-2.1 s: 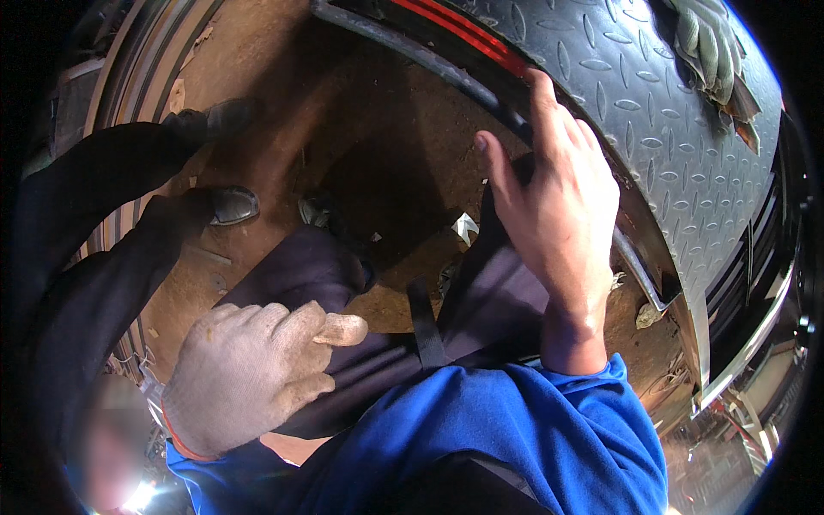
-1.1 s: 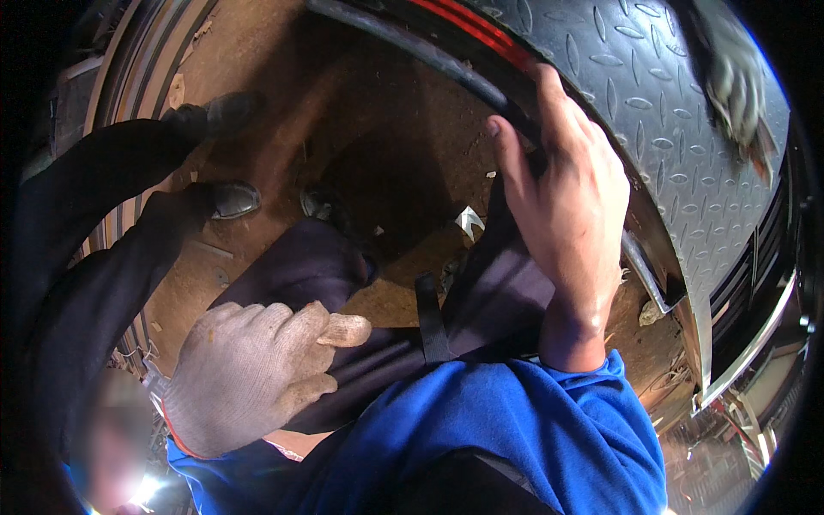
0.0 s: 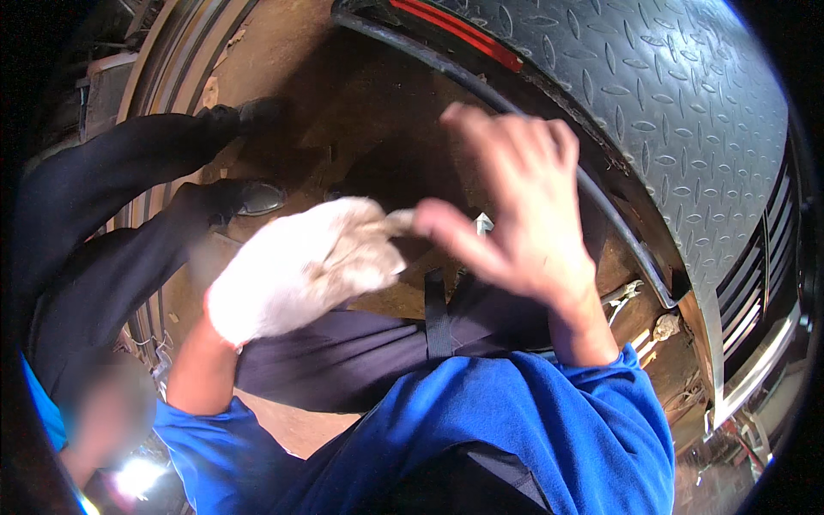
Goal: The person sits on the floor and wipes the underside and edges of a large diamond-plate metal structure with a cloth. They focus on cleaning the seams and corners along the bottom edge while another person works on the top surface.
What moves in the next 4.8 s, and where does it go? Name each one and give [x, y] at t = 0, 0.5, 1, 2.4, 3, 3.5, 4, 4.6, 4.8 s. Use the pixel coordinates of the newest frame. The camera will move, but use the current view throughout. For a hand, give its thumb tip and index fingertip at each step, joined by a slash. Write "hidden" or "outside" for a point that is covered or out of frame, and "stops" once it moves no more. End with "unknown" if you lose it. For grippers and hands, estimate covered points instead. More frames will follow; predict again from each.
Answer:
dirty knit work glove used as a rag: [367, 251] [599, 198] [609, 211] [586, 205] [584, 196] stops
left hand: [378, 269]/[391, 235] [488, 117]/[479, 94] [546, 84]/[515, 68] [522, 85]/[500, 79] [524, 89]/[506, 82] [512, 80]/[509, 84] [524, 83]/[512, 76] [516, 83]/[504, 79] [516, 87]/[501, 83]
right hand: [441, 196]/[476, 113] [611, 232]/[640, 202] [615, 223]/[650, 218] [594, 249]/[622, 216] [591, 239]/[620, 206] stops

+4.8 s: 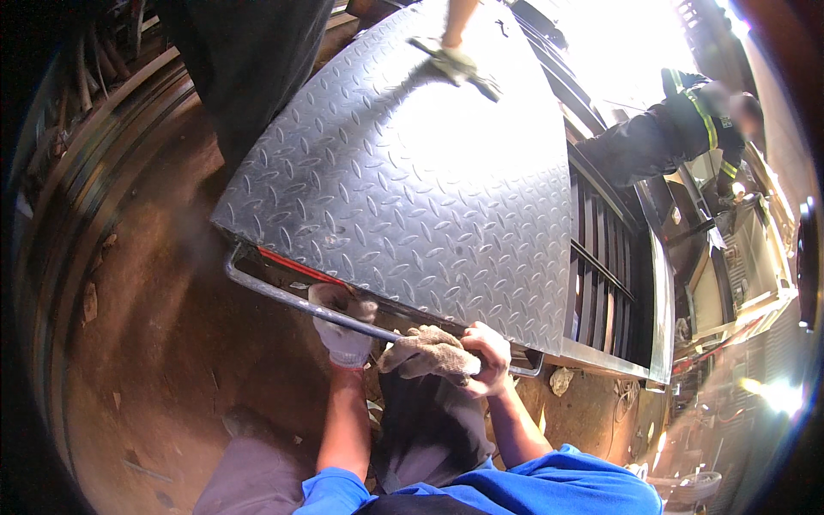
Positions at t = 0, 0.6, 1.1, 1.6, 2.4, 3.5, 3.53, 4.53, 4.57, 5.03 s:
left hand: [357, 299]/[345, 299] [347, 295]/[339, 285] [354, 303]/[347, 300] [367, 294]/[356, 296] [372, 304]/[353, 299] [334, 308]/[345, 302] [333, 308]/[344, 302] [328, 312]/[341, 303] [326, 312]/[341, 302] [327, 304]/[339, 295]

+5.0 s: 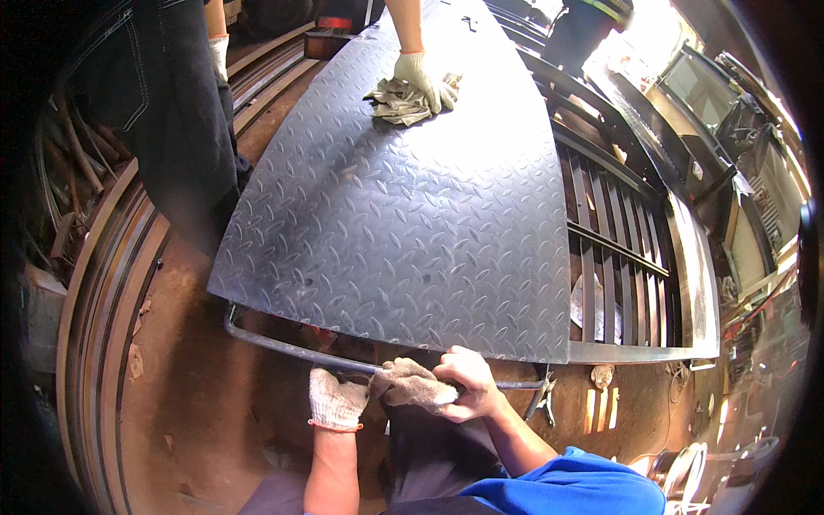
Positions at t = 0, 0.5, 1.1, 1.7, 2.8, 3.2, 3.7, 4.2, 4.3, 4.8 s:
dirty knit work glove used as a rag: [412, 385] [414, 383] [415, 380] [414, 380] [418, 380] [415, 379] [389, 380] [411, 374] [379, 396] [328, 438]
left hand: [326, 342]/[335, 333] [335, 337]/[343, 329] [336, 336]/[351, 329] [330, 341]/[348, 331] [337, 336]/[345, 333] [335, 340]/[342, 331] [333, 349]/[343, 346] [365, 447]/[359, 392] [383, 459]/[382, 381] [312, 451]/[321, 436]
right hand: [433, 403]/[435, 377] [433, 401]/[436, 375] [437, 398]/[437, 373] [435, 399]/[440, 374] [440, 399]/[442, 372] [439, 397]/[441, 373] [435, 398]/[436, 373] [420, 400]/[425, 376] [392, 421]/[393, 398] [377, 411]/[378, 407]

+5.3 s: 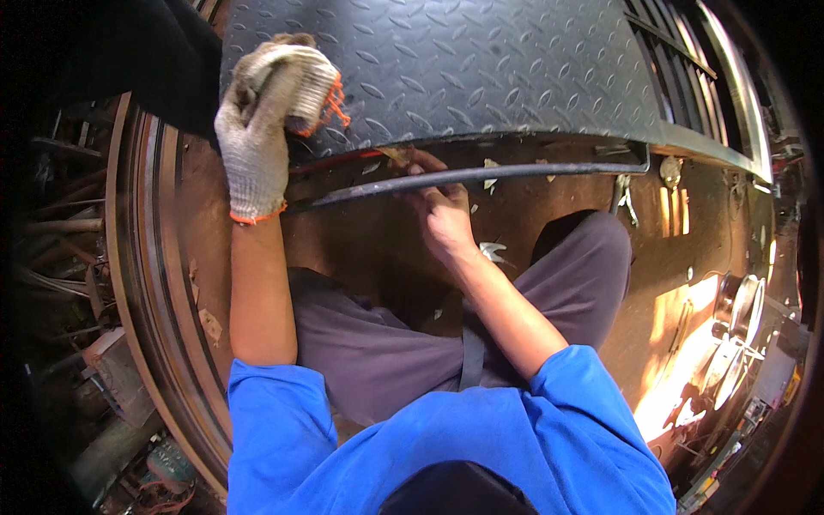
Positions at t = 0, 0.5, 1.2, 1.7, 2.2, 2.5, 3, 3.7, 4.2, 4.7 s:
dirty knit work glove used as a rag: [296, 84] [313, 78] [325, 83] [318, 91] [323, 104] [324, 103] [322, 101] [322, 105] [320, 97] [322, 104]
left hand: [289, 73]/[285, 52] [305, 62]/[299, 44] [318, 69]/[308, 47] [308, 78]/[298, 51] [310, 76]/[297, 51] [312, 76]/[300, 52] [308, 81]/[292, 55] [304, 86]/[286, 59] [311, 82]/[296, 55] [310, 83]/[297, 62]
right hand: [414, 170]/[409, 153] [405, 165]/[394, 153] [404, 168]/[401, 153] [403, 151]/[399, 149] [405, 149]/[402, 149] [417, 155]/[396, 158] [416, 148]/[406, 152] stops

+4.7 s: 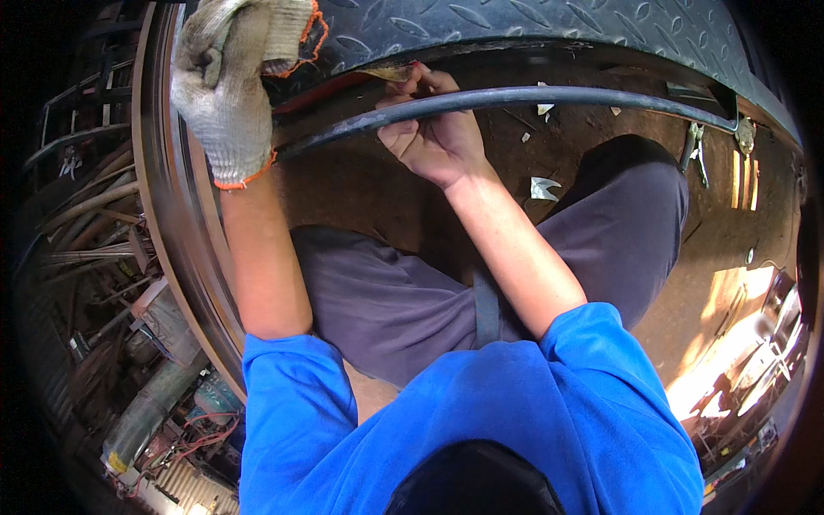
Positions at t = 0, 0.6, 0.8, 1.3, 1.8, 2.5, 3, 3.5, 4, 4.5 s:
dirty knit work glove used as a rag: [281, 32] [290, 36] [290, 37] [287, 45] [287, 45] [292, 42] [295, 44] [293, 44] [295, 40] [293, 33]
strip of tan masking tape: [390, 72] [392, 72] [392, 73] [396, 69] [395, 76] [381, 84] [400, 75] [384, 81] stops
left hand: [255, 13]/outside [262, 14]/outside [257, 16]/outside [258, 18]/[242, 2] [263, 28]/[247, 10] [266, 15]/outside stops
right hand: [427, 68]/[425, 73] [415, 70]/[421, 83] [419, 71]/[416, 87] [425, 62]/[424, 80] [420, 68]/[422, 92] [423, 82]/[400, 112] [452, 58]/[383, 88] [409, 76]/[384, 89] [396, 90]/[384, 104] [382, 124]/[359, 117]

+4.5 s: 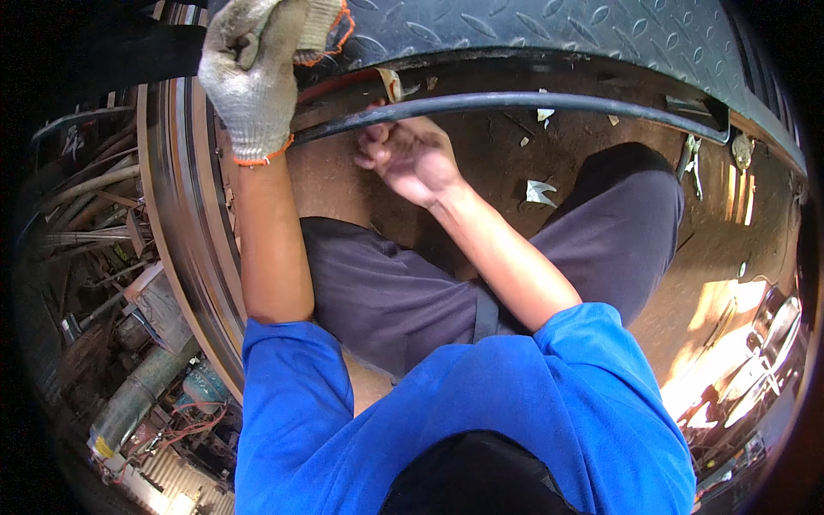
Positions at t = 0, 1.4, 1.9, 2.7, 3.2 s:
dirty knit work glove used as a rag: [315, 28] [494, 81] [500, 84] stops
left hand: [291, 8]/outside [424, 78]/[411, 78] [411, 71]/[401, 66] [421, 79]/[395, 63] [403, 58]/[395, 57]
right hand: [389, 119]/[368, 111] [509, 115]/[512, 81] [510, 120]/[513, 80] [520, 115]/[516, 79] [524, 112]/[516, 81]

